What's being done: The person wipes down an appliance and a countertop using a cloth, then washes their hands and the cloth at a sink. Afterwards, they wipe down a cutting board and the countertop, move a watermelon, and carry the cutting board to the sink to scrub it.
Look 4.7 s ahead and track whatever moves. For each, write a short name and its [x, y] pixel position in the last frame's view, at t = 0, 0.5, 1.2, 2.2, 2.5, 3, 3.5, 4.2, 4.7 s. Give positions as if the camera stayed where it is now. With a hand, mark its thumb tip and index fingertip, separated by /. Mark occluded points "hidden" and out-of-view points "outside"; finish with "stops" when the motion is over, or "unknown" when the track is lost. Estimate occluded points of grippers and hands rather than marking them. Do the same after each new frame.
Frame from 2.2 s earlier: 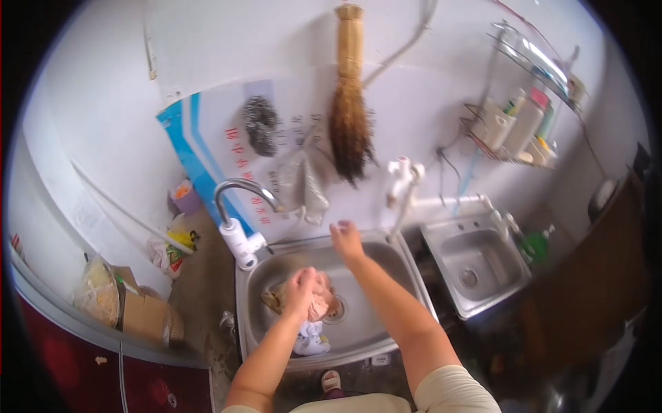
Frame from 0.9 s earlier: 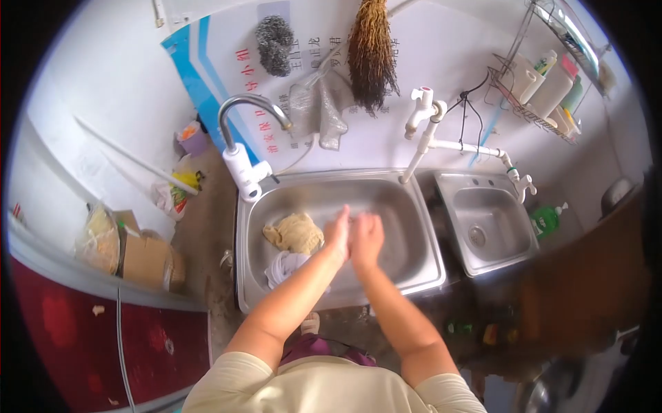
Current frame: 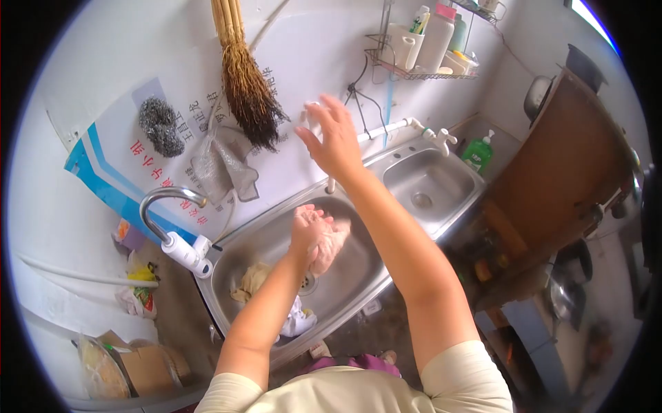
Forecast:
pink cloth: [328, 246] [330, 235] [322, 229] [313, 228] [322, 239] [323, 242] [309, 235] [318, 234] hidden
left hand: [323, 225]/[313, 207] [325, 191]/[316, 178] [311, 170]/[318, 172] [298, 197]/[301, 199] [316, 222]/[327, 222] [314, 220]/[321, 224] [306, 224]/[318, 226] [324, 229]/[328, 225] [329, 236]/[330, 230]
right hand: [303, 129]/[311, 111] [310, 118]/[310, 114] [324, 197]/[323, 201] [318, 205]/[316, 204] [308, 229]/[312, 227] [320, 218]/[318, 218] [302, 233]/[305, 222] [314, 214]/[310, 210] [318, 207]/[315, 208]

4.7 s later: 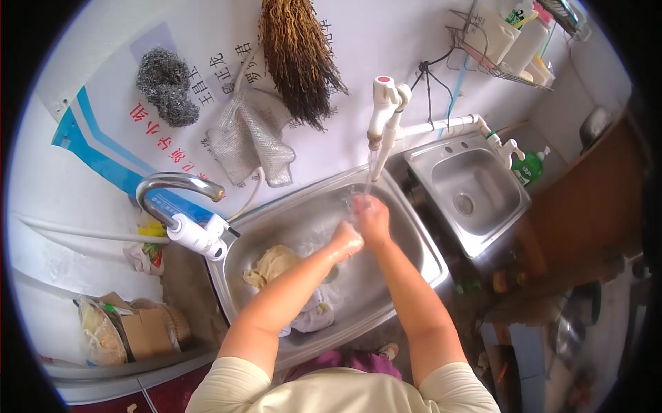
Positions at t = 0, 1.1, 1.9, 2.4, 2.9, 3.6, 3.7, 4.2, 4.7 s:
pink cloth: hidden [373, 226] [368, 224] [364, 222] [363, 225] [359, 231] [358, 232] [357, 224] [355, 218]
left hand: [365, 232]/[366, 225] [360, 202]/[361, 197] [367, 214]/[368, 213] [342, 200]/[350, 187] [353, 196]/[363, 198] [352, 211]/[362, 216] [350, 206]/[360, 212] [356, 205]/[363, 210] [381, 232]/[380, 228]
right hand: [360, 200]/[356, 199] [381, 208]/[376, 204] [367, 207]/[366, 187] [381, 212]/[384, 192] [367, 216]/[363, 221] [363, 206]/[366, 213] [364, 203]/[366, 211] [365, 202]/[363, 195] [355, 203]/[351, 195]

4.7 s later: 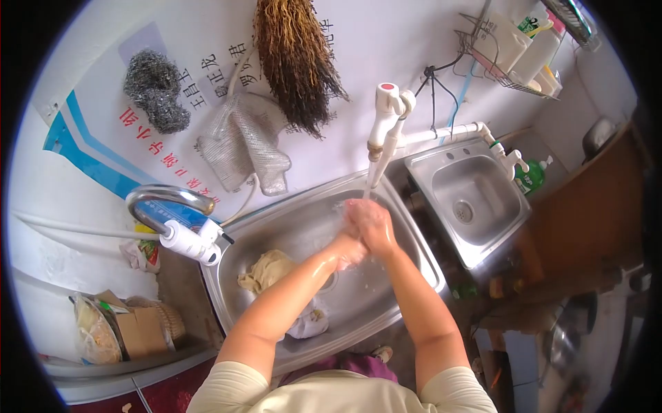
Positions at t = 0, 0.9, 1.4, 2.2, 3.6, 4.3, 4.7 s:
pink cloth: [352, 227] [369, 221] [356, 222] [337, 254] hidden [490, 325] [511, 397]
left hand: [379, 242]/[378, 238] [359, 205]/[361, 198] [359, 208]/[368, 204] [327, 226]/[348, 237] [345, 269]/[343, 264] [486, 334]/[495, 318] [506, 398]/[516, 391]
right hand: [353, 212]/[349, 205] [381, 214]/[386, 210] [373, 144]/[393, 94] [340, 254]/[346, 240] [346, 232]/[342, 241] [490, 333]/[492, 317] [514, 399]/[515, 395]

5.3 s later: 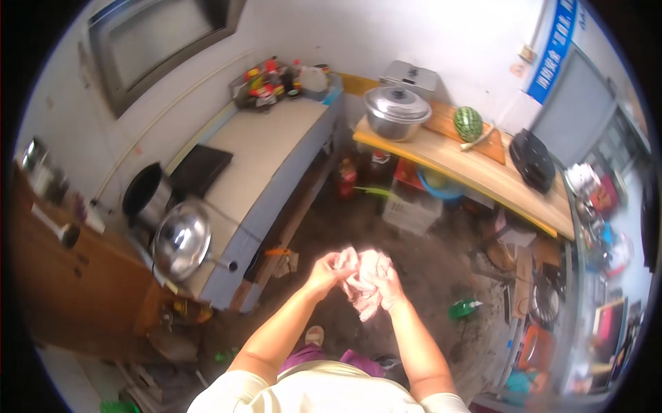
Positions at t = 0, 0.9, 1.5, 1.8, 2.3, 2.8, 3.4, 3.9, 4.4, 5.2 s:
pink cloth: [364, 279] [474, 194] [527, 174] [544, 160] [546, 171] [548, 169] [548, 163] [549, 161] [547, 165] [548, 173]
left hand: [353, 268]/[348, 258] [462, 176]/[457, 179] [510, 156]/[513, 154] [531, 145]/[529, 134] [543, 165]/[536, 152] [540, 154]/[535, 146] [541, 153]/[535, 147] [539, 157]/[535, 148] stops
right hand: [365, 269]/[367, 259] [493, 203]/[494, 200] [551, 184]/[549, 182] [559, 164]/[563, 169] [544, 163]/[551, 161] [544, 168]/[545, 166] [545, 156]/[546, 155] [547, 164]/[548, 157] [544, 154]/[545, 150] [550, 172]/[557, 168]

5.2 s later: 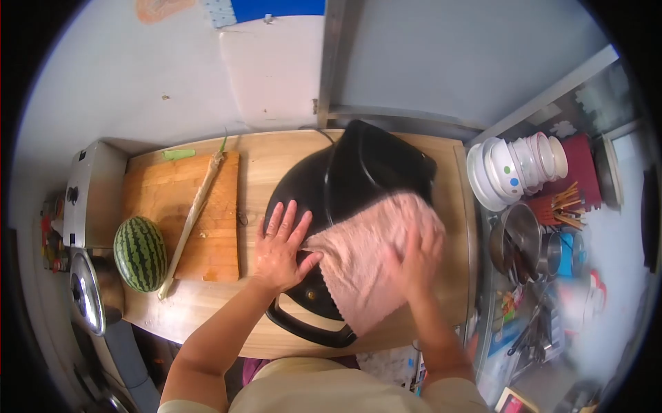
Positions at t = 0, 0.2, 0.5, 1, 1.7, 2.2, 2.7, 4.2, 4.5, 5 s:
pink cloth: [372, 258] [378, 231] [384, 229] [380, 234] [385, 231] [385, 225] [411, 204] [394, 297] [360, 318] [421, 275]
black electric griddle: [346, 212] [346, 195] [349, 197] [361, 206] [361, 206] [361, 206] [361, 206] [356, 235] [359, 228] [382, 212]
left hand: [320, 254]/[307, 213] [328, 242]/[310, 198] [328, 237]/[310, 199] [309, 225]/[312, 201] unknown
right hand: [384, 249]/[418, 216] [410, 191]/[425, 174] [429, 162]/[427, 165] [391, 209]/[417, 183] [399, 246]/[405, 244] [378, 243]/[379, 218] [429, 165]/[425, 154] [376, 312]/[385, 313] [338, 327]/[344, 325] [423, 257]/[431, 250]

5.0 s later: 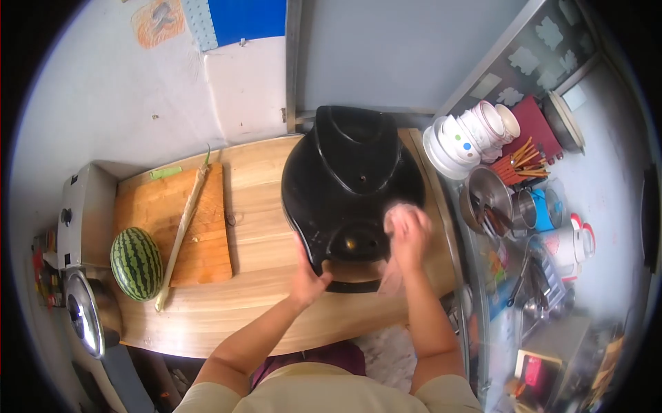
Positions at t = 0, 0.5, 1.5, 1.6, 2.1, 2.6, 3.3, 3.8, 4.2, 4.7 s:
pink cloth: [398, 237] [364, 212] [335, 146] [332, 134] [300, 153] [304, 233] [294, 157] [311, 239] [325, 237] [331, 245]
black electric griddle: [354, 194] [363, 180] [367, 186] stops
left hand: [328, 272]/[294, 232] [354, 276]/[336, 243] [332, 155]/[329, 133] [330, 141]/[324, 122] [298, 150]/[298, 159] [313, 245]/[308, 229] [292, 156]/[303, 159] [327, 257]/[327, 246] [344, 254]/[342, 240] [355, 258]/[356, 250]
right hand: [396, 220]/[402, 212] [312, 231]/[313, 224] [380, 229]/[395, 197] [377, 228]/[394, 196] [380, 222]/[389, 194] [379, 224]/[385, 197] unknown

